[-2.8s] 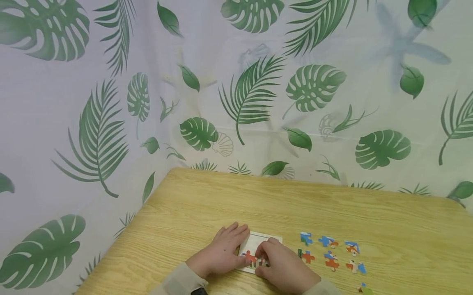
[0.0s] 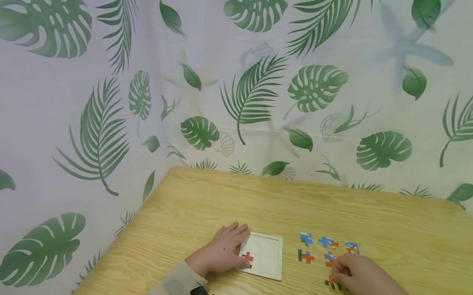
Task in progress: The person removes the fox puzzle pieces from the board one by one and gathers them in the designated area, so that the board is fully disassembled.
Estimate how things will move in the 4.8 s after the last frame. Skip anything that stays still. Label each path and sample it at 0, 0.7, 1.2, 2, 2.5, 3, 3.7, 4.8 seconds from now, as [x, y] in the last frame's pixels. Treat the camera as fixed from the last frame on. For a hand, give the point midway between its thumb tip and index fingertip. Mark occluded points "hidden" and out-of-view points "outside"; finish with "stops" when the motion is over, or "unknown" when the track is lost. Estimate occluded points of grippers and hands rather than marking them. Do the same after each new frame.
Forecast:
right hand: [334, 267] [333, 267] [332, 267] [304, 249] [274, 249] [256, 246] stops

